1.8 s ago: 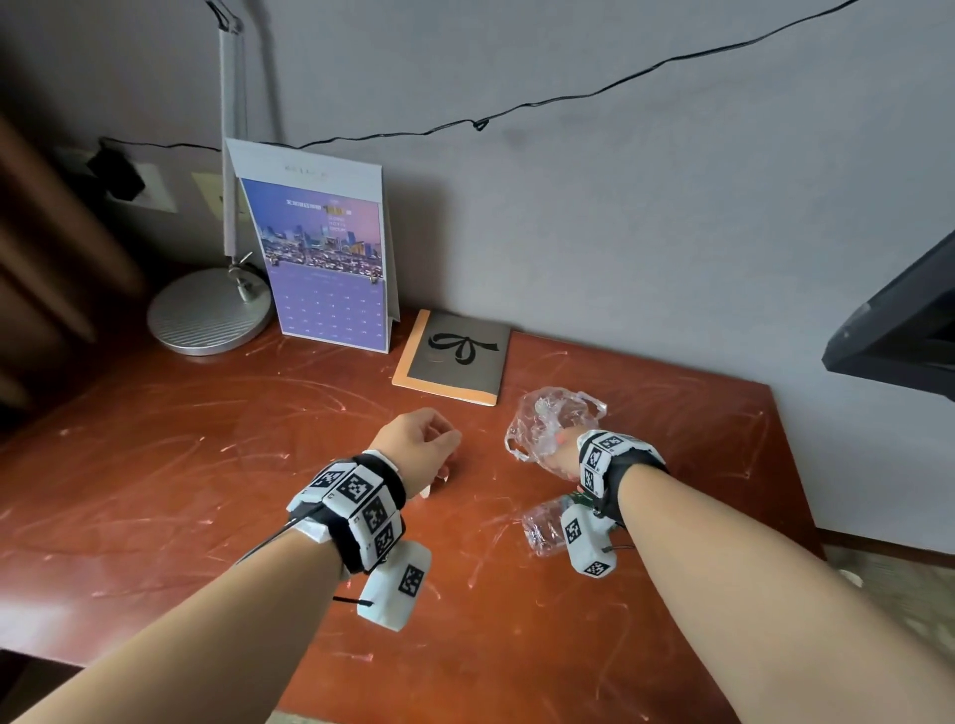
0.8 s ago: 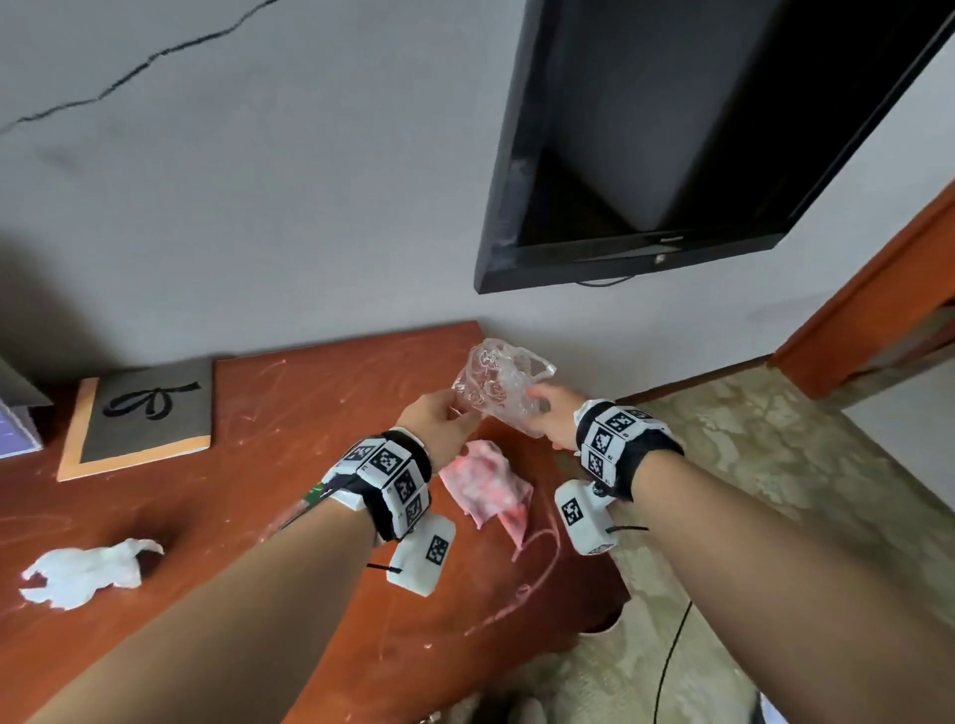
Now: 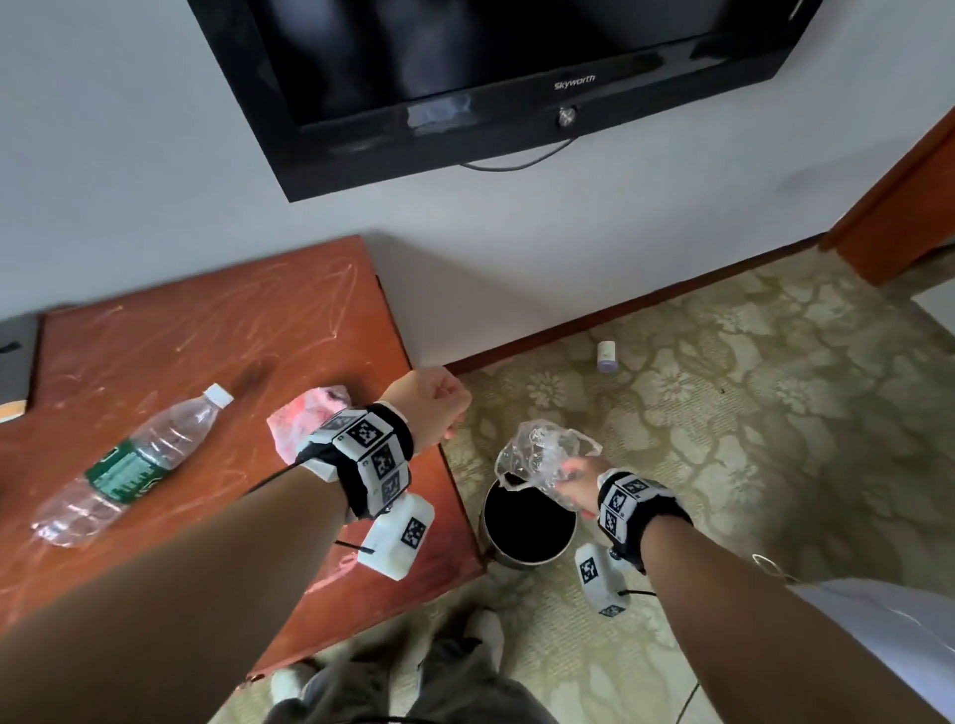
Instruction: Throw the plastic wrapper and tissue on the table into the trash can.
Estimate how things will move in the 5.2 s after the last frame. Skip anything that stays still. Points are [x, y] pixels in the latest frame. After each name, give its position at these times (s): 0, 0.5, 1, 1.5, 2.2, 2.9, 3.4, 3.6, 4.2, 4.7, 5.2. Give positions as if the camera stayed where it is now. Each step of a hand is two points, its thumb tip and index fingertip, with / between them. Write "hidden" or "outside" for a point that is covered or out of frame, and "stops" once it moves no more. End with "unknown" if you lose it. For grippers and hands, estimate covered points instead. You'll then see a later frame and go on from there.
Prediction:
clear plastic wrapper: [543, 457] [537, 499] [543, 492] hidden hidden hidden hidden hidden hidden hidden hidden
crumpled white tissue: outside outside outside outside outside outside outside [47, 393] [448, 385] [552, 477] [544, 491]
left hand: [463, 394]/[466, 406] [505, 403]/[505, 411] [473, 408]/[476, 416] [353, 399]/[352, 410] outside outside outside outside [344, 408]/[344, 418] [469, 414]/[470, 425] [458, 419]/[460, 431]
right hand: [555, 483]/[561, 471] [551, 523]/[557, 512] [545, 525]/[552, 519] [475, 417]/[481, 400] outside outside outside [11, 442]/[55, 400] [449, 415]/[463, 387] [553, 499]/[556, 477] [544, 502]/[550, 490]

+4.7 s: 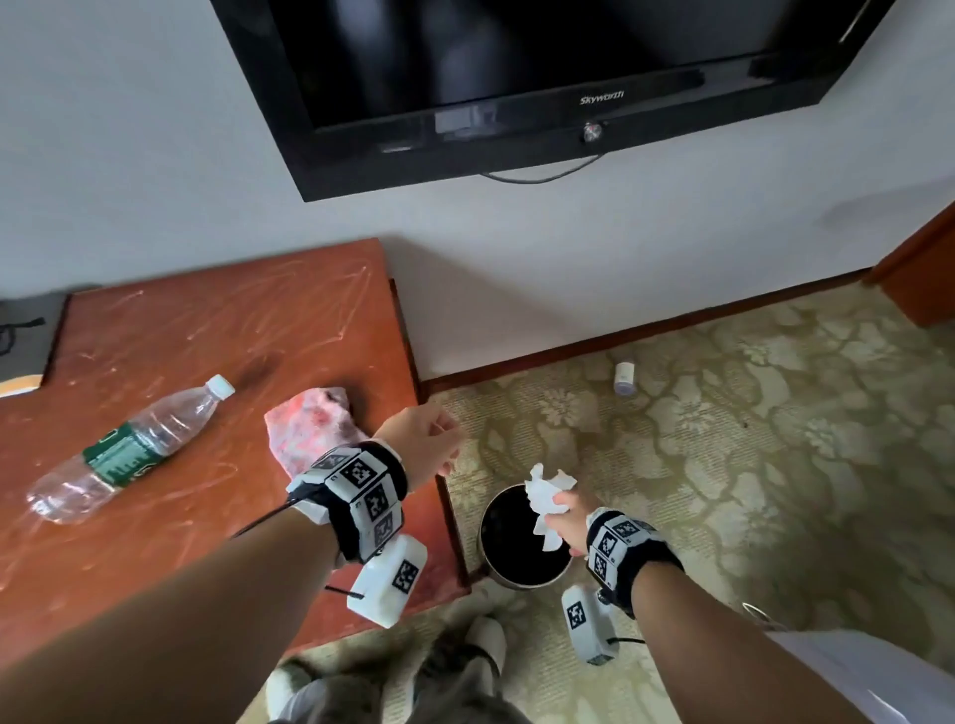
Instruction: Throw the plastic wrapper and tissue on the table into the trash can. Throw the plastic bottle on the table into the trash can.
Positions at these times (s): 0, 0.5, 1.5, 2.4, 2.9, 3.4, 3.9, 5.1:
clear plastic bottle with green label: [128, 451] [128, 451] [128, 451] [128, 451] [128, 451] [132, 449] [74, 454] [543, 503]
left hand: [460, 431]/[459, 443] [450, 435]/[451, 447] [388, 440]/[390, 446] [3, 501]/outside outside outside outside [396, 448]/[393, 462]
right hand: [546, 525]/[552, 502] [537, 527]/[546, 514] [477, 445]/[482, 429] [116, 477]/[152, 443] [160, 429]/[173, 391] [206, 422]/[202, 383] [163, 429]/[183, 406] [582, 505]/[607, 499]

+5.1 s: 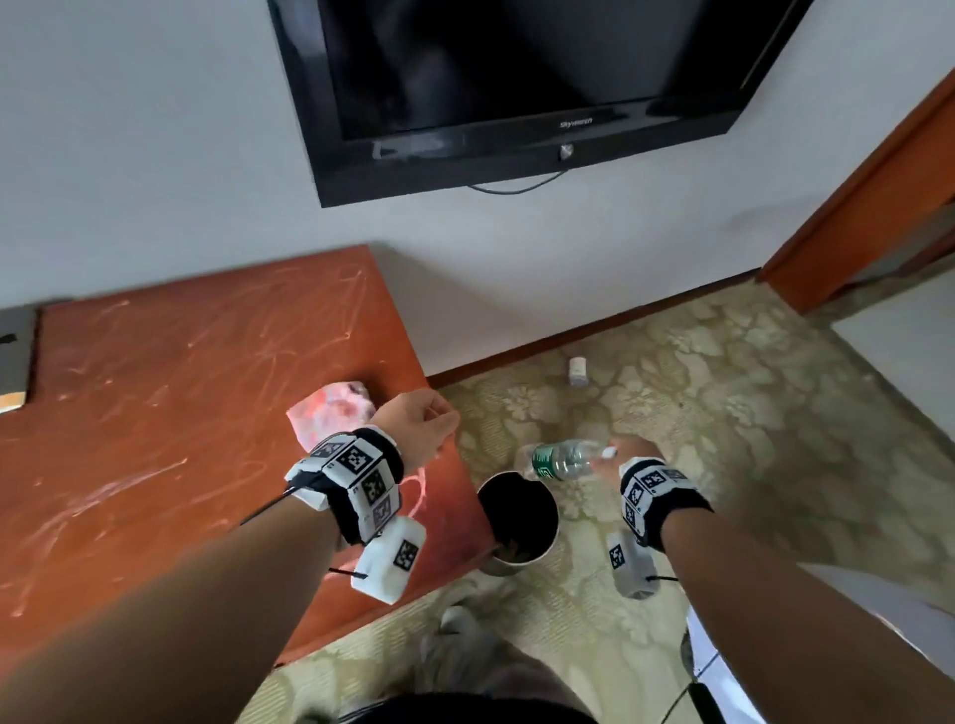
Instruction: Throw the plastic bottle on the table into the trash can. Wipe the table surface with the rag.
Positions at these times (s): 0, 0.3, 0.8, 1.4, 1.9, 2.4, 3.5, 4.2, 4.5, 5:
clear plastic bottle with green label: [561, 460] [558, 483] [543, 506] hidden hidden hidden hidden hidden hidden hidden
pink and white rag: [330, 413] [330, 413] [330, 413] [330, 413] [325, 439] [265, 432] [330, 432] [376, 462] [424, 526] [427, 504]
left hand: [451, 414]/[452, 426] [468, 406]/[468, 416] [450, 390]/[451, 399] [327, 416]/[333, 425] [183, 470]/[186, 484] [19, 560]/[22, 574] [219, 483]/[223, 493] [217, 523]/[220, 533] [264, 556]/[266, 567] [271, 545]/[270, 558]
right hand: [591, 458]/[608, 454] [585, 473]/[602, 463] [539, 427]/[553, 415] [407, 386]/[415, 371] [310, 427]/[319, 408] [179, 503]/[202, 472] [358, 441]/[332, 408] [383, 479]/[357, 439] [428, 555]/[412, 499] [416, 519]/[418, 473]

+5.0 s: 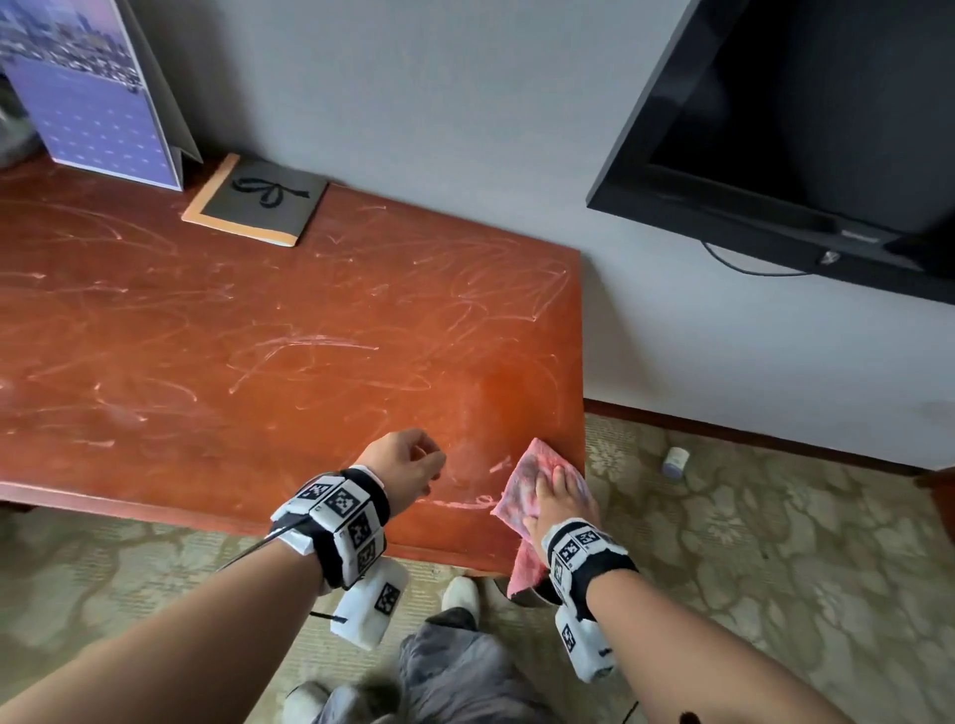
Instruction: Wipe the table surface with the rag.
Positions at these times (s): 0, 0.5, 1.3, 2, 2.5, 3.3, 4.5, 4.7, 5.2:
pink and white rag: [537, 497] [493, 499] [455, 460] [495, 486] [448, 459] [509, 448] [530, 463] [386, 457] [442, 435]
left hand: [440, 453]/[438, 462] [446, 420]/[447, 429] [392, 433]/[382, 436] [350, 546]/[341, 512] [440, 510]/[447, 453] [502, 495]/[497, 447] [534, 505]/[530, 462] [403, 501]/[379, 478] [461, 509]/[435, 484]
right hand: [525, 504]/[541, 467] [502, 541]/[506, 514] [461, 501]/[457, 449] [483, 533]/[497, 467] [523, 445]/[533, 405] [550, 502]/[566, 427] [563, 449]/[576, 406] [512, 444]/[512, 402] [490, 470]/[490, 413]

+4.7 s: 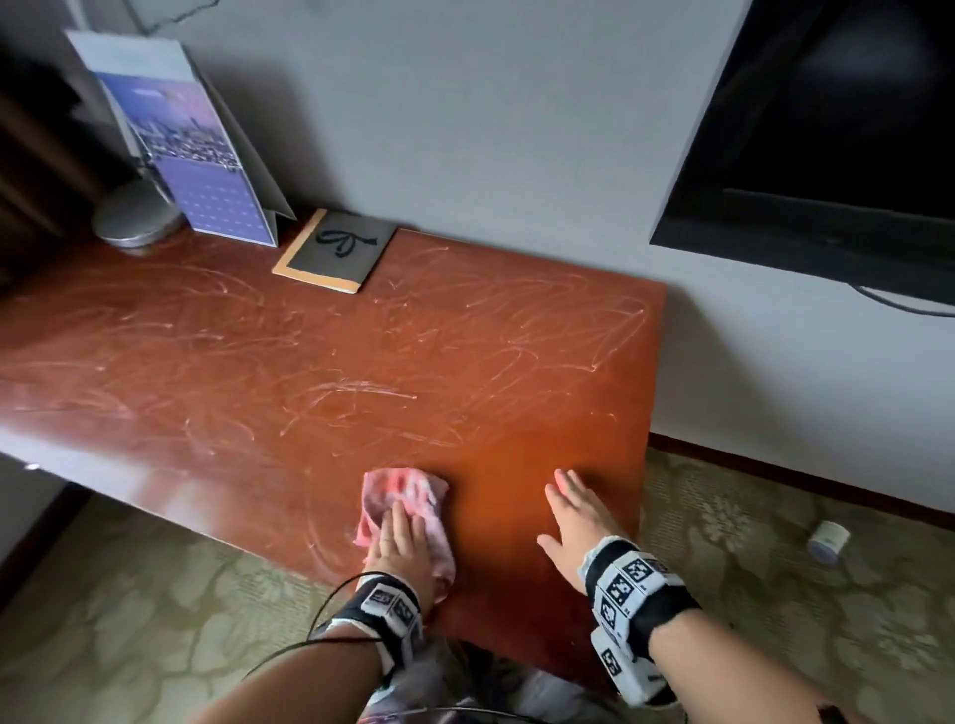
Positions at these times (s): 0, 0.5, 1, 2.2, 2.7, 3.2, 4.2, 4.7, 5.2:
pink and white rag: [403, 517] [468, 498] [360, 494] [545, 411] [584, 414] [592, 385] [637, 306] [638, 293] [554, 288]
left hand: [420, 565]/[405, 532] [478, 585]/[461, 548] [347, 571]/[355, 516] [545, 468]/[563, 411] [566, 461]/[592, 422] [576, 423]/[598, 386] [648, 351]/[642, 305] [654, 329]/[645, 290] [567, 335]/[564, 291]
right hand: [537, 523]/[547, 470] [510, 549]/[521, 480] [510, 546]/[518, 478] [531, 547]/[582, 458] [533, 547]/[580, 463] [534, 541]/[581, 456] [562, 489]/[610, 411] [568, 481]/[612, 409] [566, 489]/[612, 414]

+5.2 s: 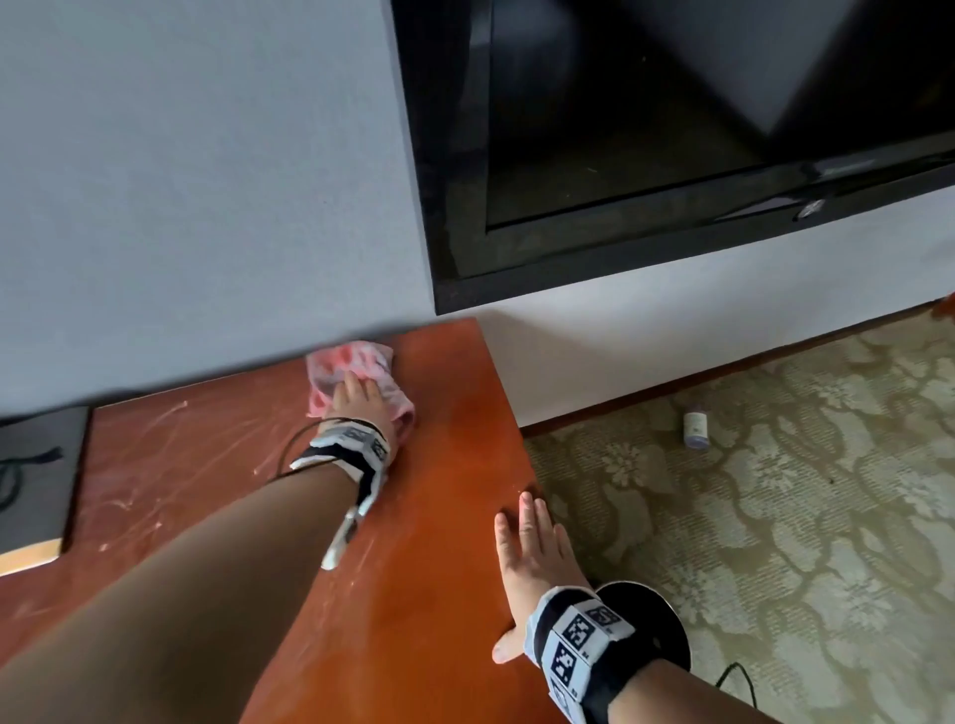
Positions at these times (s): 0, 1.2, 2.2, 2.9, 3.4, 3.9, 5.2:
pink and white rag: [357, 382] [310, 439] [364, 452] [461, 487] [521, 554] [488, 510] outside
left hand: [402, 430]/[370, 378] [361, 481]/[319, 423] [409, 487]/[370, 427] [496, 545]/[470, 472] [546, 625]/[530, 543] [527, 563]/[498, 495] outside
right hand: [502, 640]/[500, 507] [506, 614]/[502, 507] [498, 643]/[503, 506] [557, 637]/[581, 525] [568, 581]/[575, 506] [602, 667]/[585, 596] [513, 698]/[470, 591]

